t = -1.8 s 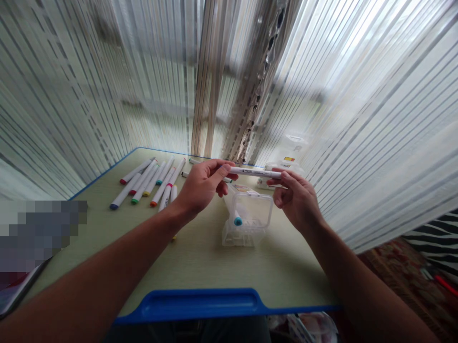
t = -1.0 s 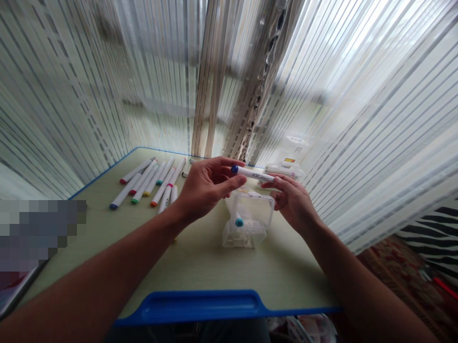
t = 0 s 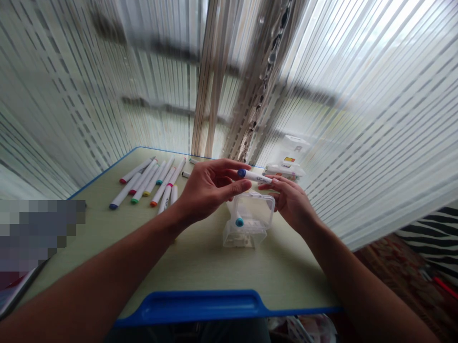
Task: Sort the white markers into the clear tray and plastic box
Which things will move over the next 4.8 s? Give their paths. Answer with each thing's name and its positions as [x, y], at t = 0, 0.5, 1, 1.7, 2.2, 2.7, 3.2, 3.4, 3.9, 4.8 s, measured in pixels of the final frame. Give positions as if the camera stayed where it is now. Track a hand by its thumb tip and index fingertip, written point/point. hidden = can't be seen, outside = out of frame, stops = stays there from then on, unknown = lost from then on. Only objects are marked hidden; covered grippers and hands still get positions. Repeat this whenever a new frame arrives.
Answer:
left hand: [256, 189]/[252, 172] [239, 173]/[235, 169] [235, 175]/[231, 174] [249, 181]/[241, 170] [242, 173]/[236, 169] [237, 175]/[232, 169] [242, 179]/[232, 173] [241, 173]/[237, 169] [244, 177]/[238, 172] [242, 178]/[232, 176]
right hand: [271, 180]/[265, 179] [273, 176]/[269, 178] [276, 186]/[276, 178] [275, 178]/[271, 177] [277, 177]/[276, 176] [282, 177]/[281, 173] [279, 178]/[278, 175] [280, 175]/[277, 175] [279, 176]/[276, 177] [275, 185]/[276, 179]

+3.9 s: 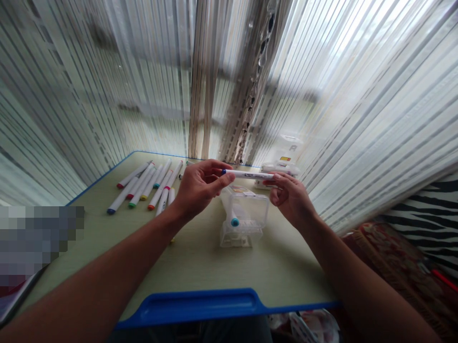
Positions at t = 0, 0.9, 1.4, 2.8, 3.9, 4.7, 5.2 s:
white marker with dark blue cap: [248, 175] [249, 178] [248, 178] [248, 176] [250, 179] [251, 177] [267, 190]
left hand: [238, 178]/[232, 173] [236, 179]/[227, 177] [244, 186]/[234, 176] [237, 178]/[232, 175] [243, 185]/[232, 179] [236, 174]/[227, 175] [227, 164]/[228, 177]
right hand: [273, 175]/[270, 177] [268, 184]/[270, 178] [268, 178]/[266, 177] [274, 176]/[272, 174] [273, 178]/[271, 176] [272, 187]/[276, 177] [286, 205]/[291, 194]

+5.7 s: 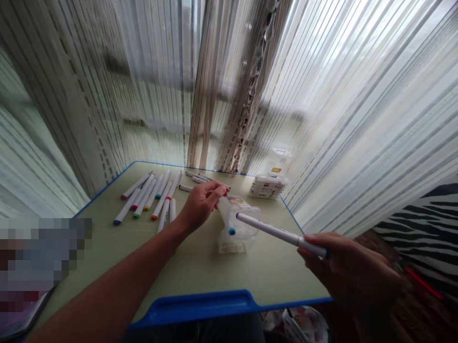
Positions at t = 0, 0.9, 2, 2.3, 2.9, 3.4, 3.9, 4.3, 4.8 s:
white marker with dark blue cap: [279, 233] [236, 227] stops
left hand: [227, 188]/[230, 195] [233, 201]/[237, 205] [231, 198]/[236, 203] [220, 188]/[226, 193] [218, 195]/[218, 195] [220, 197]/[219, 197] [219, 197]/[219, 198] [205, 191]/[208, 190] [200, 197]/[205, 197]
right hand: [300, 251]/[306, 242] [233, 239]/[235, 230] [252, 237]/[246, 232] [284, 165]/[271, 175] [244, 193]/[243, 202] [242, 195]/[243, 205] [243, 196]/[245, 207] stops

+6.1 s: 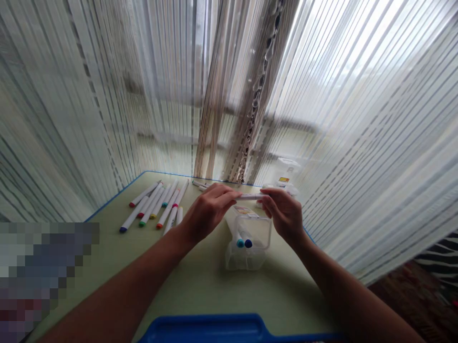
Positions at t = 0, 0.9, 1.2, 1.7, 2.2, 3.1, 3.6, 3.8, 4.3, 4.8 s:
left hand: [236, 202]/[244, 197] [234, 197]/[232, 192] [236, 197]/[233, 194] [238, 199]/[234, 199] [238, 199]/[234, 199] [222, 189]/[231, 191] [238, 200]/[235, 199] [240, 201]/[234, 201] [240, 198]/[236, 198] [229, 191]/[233, 191]
right hand: [263, 199]/[261, 193] [261, 197]/[262, 194] [258, 201]/[261, 196] [258, 199]/[261, 202] [258, 199]/[258, 203] [269, 191]/[260, 191] [261, 197]/[259, 197] [257, 201]/[257, 198] [258, 198]/[257, 199] [262, 195]/[258, 194]

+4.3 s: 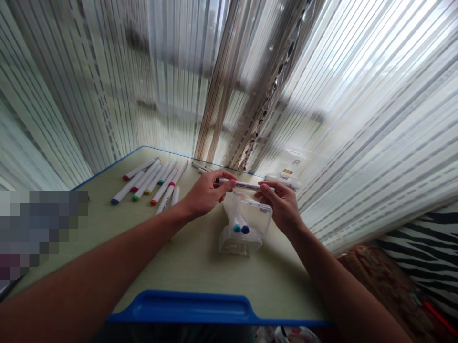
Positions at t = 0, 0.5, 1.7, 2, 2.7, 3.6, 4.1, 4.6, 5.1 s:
left hand: [241, 182]/[237, 183] [230, 174]/[234, 176] [240, 185]/[234, 179] [242, 186]/[236, 182] [225, 168]/[234, 176] [244, 187]/[235, 183] [234, 175]/[235, 180] [227, 170]/[234, 177] [238, 180]/[234, 181]
right hand: [260, 185]/[258, 186] [265, 182]/[260, 181] [259, 188]/[260, 184] [261, 187]/[259, 186] [275, 178]/[260, 181] [260, 188]/[260, 186] [269, 180]/[260, 182] [275, 176]/[261, 182] [261, 186]/[260, 185]

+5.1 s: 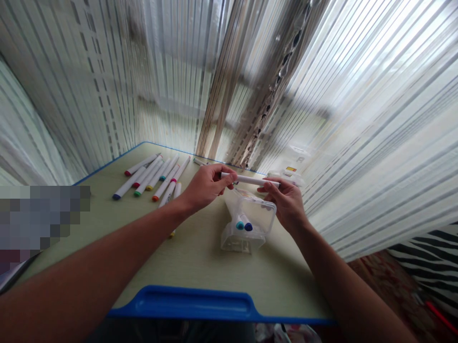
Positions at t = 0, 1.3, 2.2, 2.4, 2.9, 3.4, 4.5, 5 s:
left hand: [240, 176]/[237, 178] [242, 182]/[237, 181] [235, 174]/[238, 176] [233, 172]/[238, 175] [229, 166]/[235, 171] [226, 165]/[234, 170] [243, 180]/[237, 180] [228, 167]/[235, 172]
right hand: [264, 183]/[262, 182] [262, 185]/[260, 183] [264, 183]/[263, 183] [266, 181]/[263, 182] [271, 177]/[264, 179] [275, 176]/[264, 178] [264, 183]/[262, 184] [271, 178]/[263, 179]

